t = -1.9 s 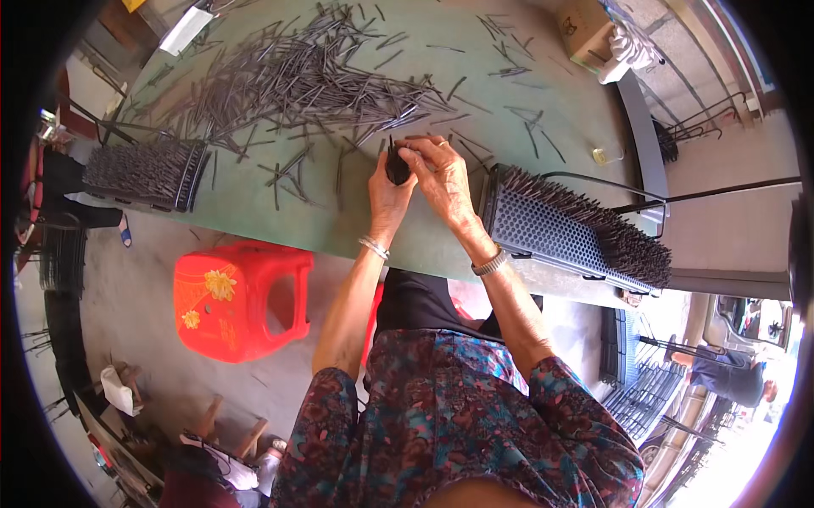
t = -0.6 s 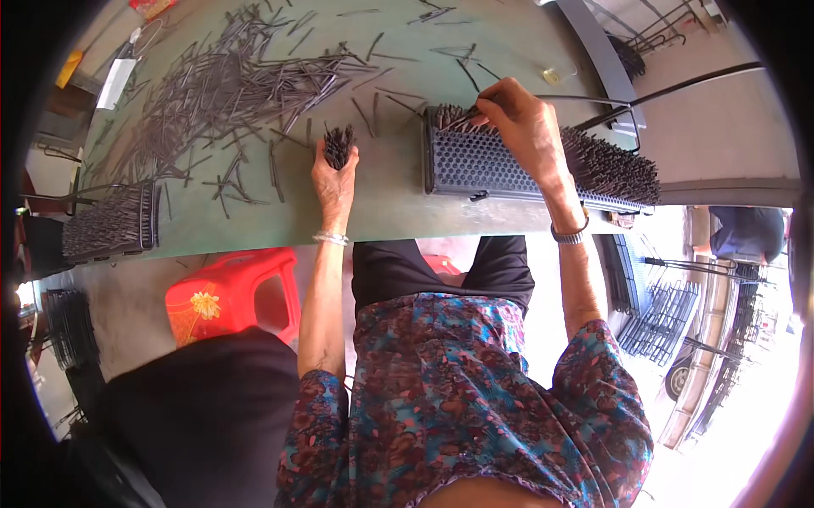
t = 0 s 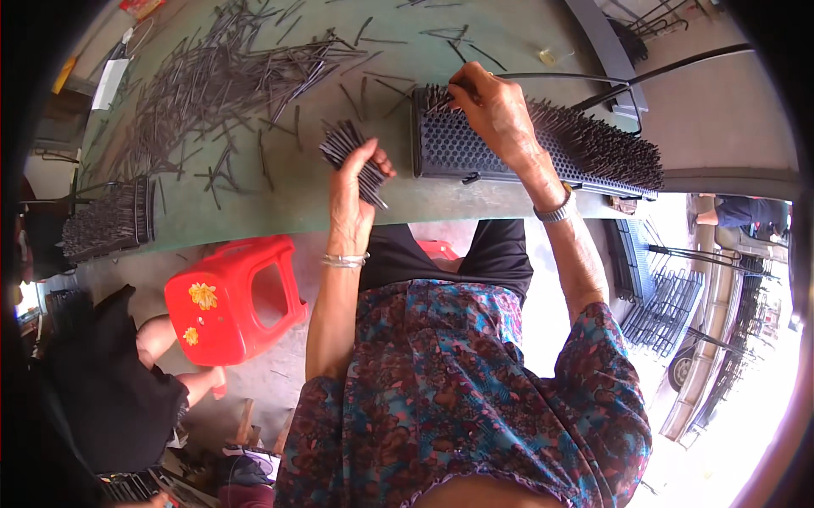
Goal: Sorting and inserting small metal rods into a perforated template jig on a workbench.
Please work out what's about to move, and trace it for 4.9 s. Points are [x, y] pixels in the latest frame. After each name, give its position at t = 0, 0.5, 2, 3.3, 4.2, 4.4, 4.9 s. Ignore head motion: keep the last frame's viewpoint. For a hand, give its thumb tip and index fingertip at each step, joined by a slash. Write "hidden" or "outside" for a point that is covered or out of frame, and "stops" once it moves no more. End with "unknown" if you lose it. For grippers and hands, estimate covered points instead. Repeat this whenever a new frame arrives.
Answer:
bundle of thin dark metal rods: [354, 160] [395, 188] [402, 192] [415, 186] [399, 186] [410, 188] [413, 191]
small pinch of dark metal rods: hidden hidden hidden [445, 167] [475, 107] [464, 101] [465, 95]
left hand: [368, 143]/[376, 143] [406, 172]/[415, 166] [422, 181]/[427, 186] [440, 175]/[444, 172] [417, 171]/[418, 172] [427, 177]/[429, 178] [431, 183]/[434, 185]
right hand: [455, 90]/[460, 83] [433, 98]/[438, 91] [436, 90]/[441, 87] [448, 157]/[446, 146] [490, 95]/[491, 92] [473, 85]/[474, 83] [471, 82]/[469, 80]

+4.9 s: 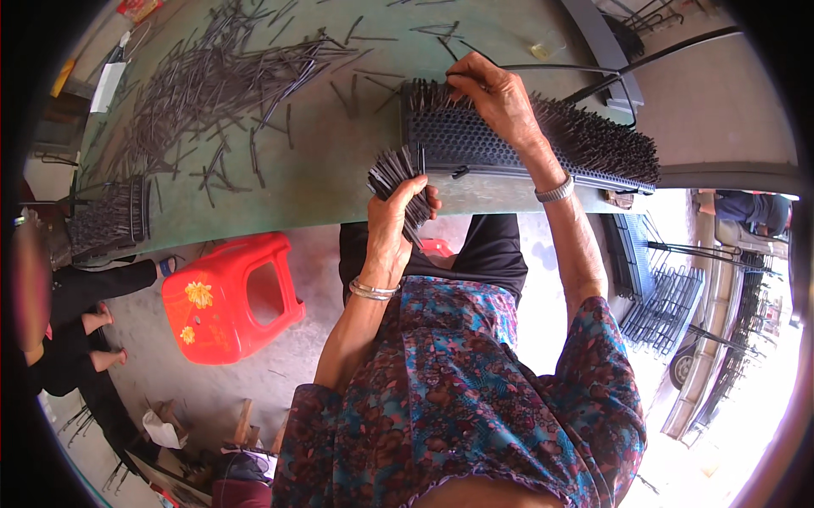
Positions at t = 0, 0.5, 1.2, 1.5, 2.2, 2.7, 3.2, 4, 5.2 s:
bundle of thin dark metal rods: [402, 187] [406, 188] [408, 190] [405, 188] [413, 180] [421, 179] [414, 180] [419, 183] [426, 178]
left hand: [419, 178]/[423, 180] [423, 180]/[428, 183] [425, 179]/[429, 184] [423, 179]/[426, 183] [431, 173]/[434, 176] [443, 173]/[446, 169] [436, 167]/[439, 167] [438, 169]/[440, 179] [450, 169]/[449, 166]
right hand: [458, 77]/[456, 74] [456, 81]/[455, 75] [455, 84]/[451, 77] [447, 93]/[444, 85] [440, 104]/[440, 87] [448, 147]/[442, 145] [486, 97]/[485, 94] [468, 94]/[466, 88] [462, 151]/[454, 147]

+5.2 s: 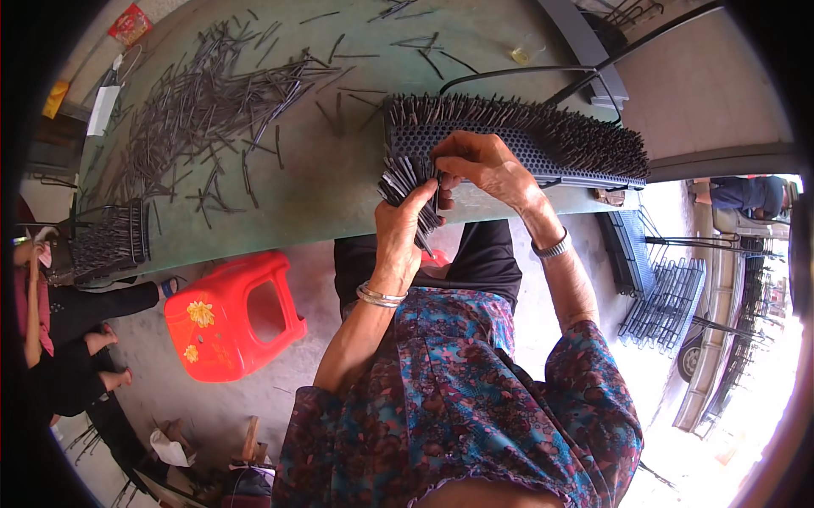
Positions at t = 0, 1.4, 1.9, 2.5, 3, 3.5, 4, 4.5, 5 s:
bundle of thin dark metal rods: [411, 190] [423, 202] [420, 200] [423, 192] [427, 193] [426, 191] [434, 203] stops
left hand: [433, 180]/[433, 178] [440, 187]/[445, 189] [439, 187]/[443, 194] [442, 185]/[445, 192] [446, 183]/[449, 184] [448, 184]/[450, 183] [447, 188]/[455, 186] stops
right hand: [443, 162]/[436, 158] [472, 99]/[473, 94] [468, 99]/[467, 92] [462, 112]/[460, 100] [454, 168]/[449, 163] [464, 162]/[459, 159] [498, 93]/[499, 89] [493, 94]/[494, 90] [489, 104]/[492, 98]

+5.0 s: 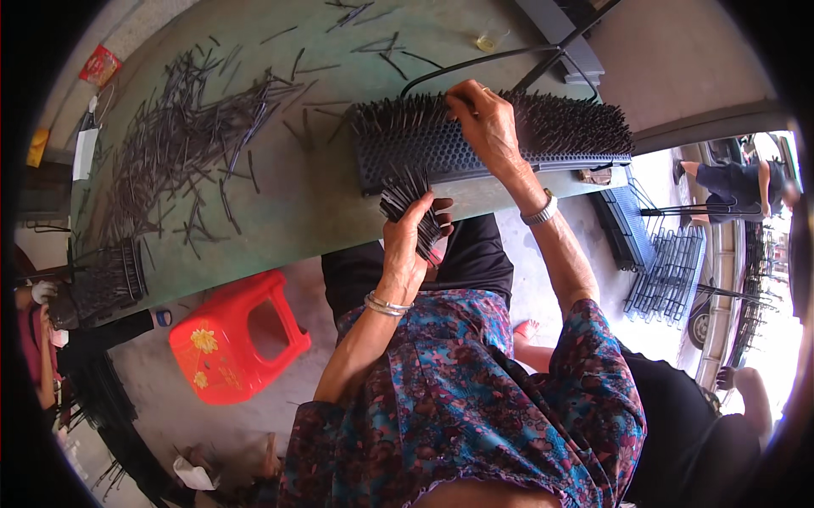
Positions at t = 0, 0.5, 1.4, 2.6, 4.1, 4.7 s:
bundle of thin dark metal rods: [411, 206] [409, 201] [410, 201] [409, 201] [427, 199] [441, 198]
left hand: [427, 195]/[431, 191] [427, 189]/[430, 191] [427, 188]/[430, 188] [420, 189]/[427, 186] [449, 196]/[450, 194] [460, 185]/[461, 188]
right hand: [453, 99]/[455, 93] [446, 107]/[447, 98] [449, 106]/[452, 92] [482, 104]/[486, 104] [461, 173]/[454, 172] [546, 120]/[544, 114]

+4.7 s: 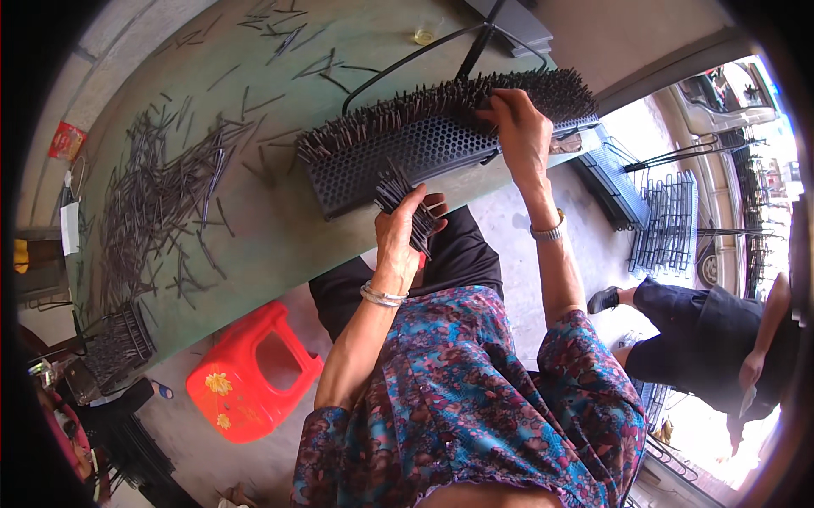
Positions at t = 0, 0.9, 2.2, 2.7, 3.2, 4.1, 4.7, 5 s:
left hand: [422, 187]/[425, 189] [421, 195]/[423, 202] [427, 197]/[431, 201] [427, 196]/[431, 200] [427, 195]/[433, 197] [434, 195]/[437, 196] [437, 199]/[438, 197] [426, 187]/[429, 188]
right hand: [496, 102]/[493, 95] [477, 96]/[477, 92] [460, 96]/[466, 91] [463, 102]/[463, 93] [460, 109]/[456, 98] [442, 162]/[439, 152] [452, 167]/[445, 164] [504, 123]/[503, 118]

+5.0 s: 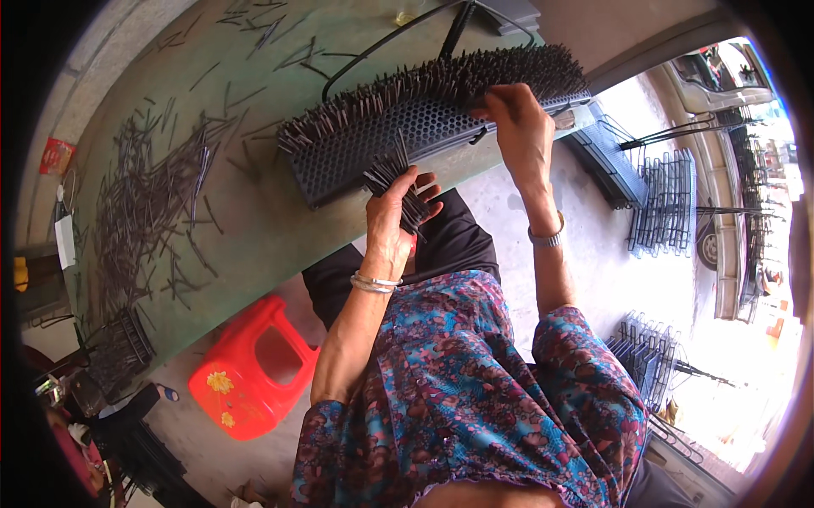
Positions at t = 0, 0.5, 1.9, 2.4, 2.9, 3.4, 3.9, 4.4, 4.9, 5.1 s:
bundle of thin dark metal rods: [397, 189] [400, 189] [402, 190] [405, 191] [410, 190] [415, 190] [416, 191] [417, 191] [423, 194] [411, 192]
small pinch of dark metal rods: hidden hidden [449, 161] [487, 107] [482, 103] hidden hidden hidden hidden hidden
small pinch of dark metal rods: hidden hidden hidden hidden hidden hidden hidden hidden [445, 172] [459, 163]
left hand: [413, 171]/[416, 172] [418, 173]/[418, 177] [421, 170]/[427, 172] [420, 171]/[422, 174] [425, 172]/[430, 175] [434, 174]/[438, 183] [436, 176]/[438, 180] [440, 179]/[443, 179] [446, 185]/[445, 183] [430, 172]/[433, 173]
right hand: [490, 101]/[490, 97] [487, 94]/[489, 89] [476, 132]/[469, 128] [497, 96]/[497, 90] [489, 93]/[491, 91] [470, 88]/[470, 81] [470, 89]/[469, 79] [445, 160]/[441, 157] [454, 162]/[450, 162] [480, 140]/[477, 139]

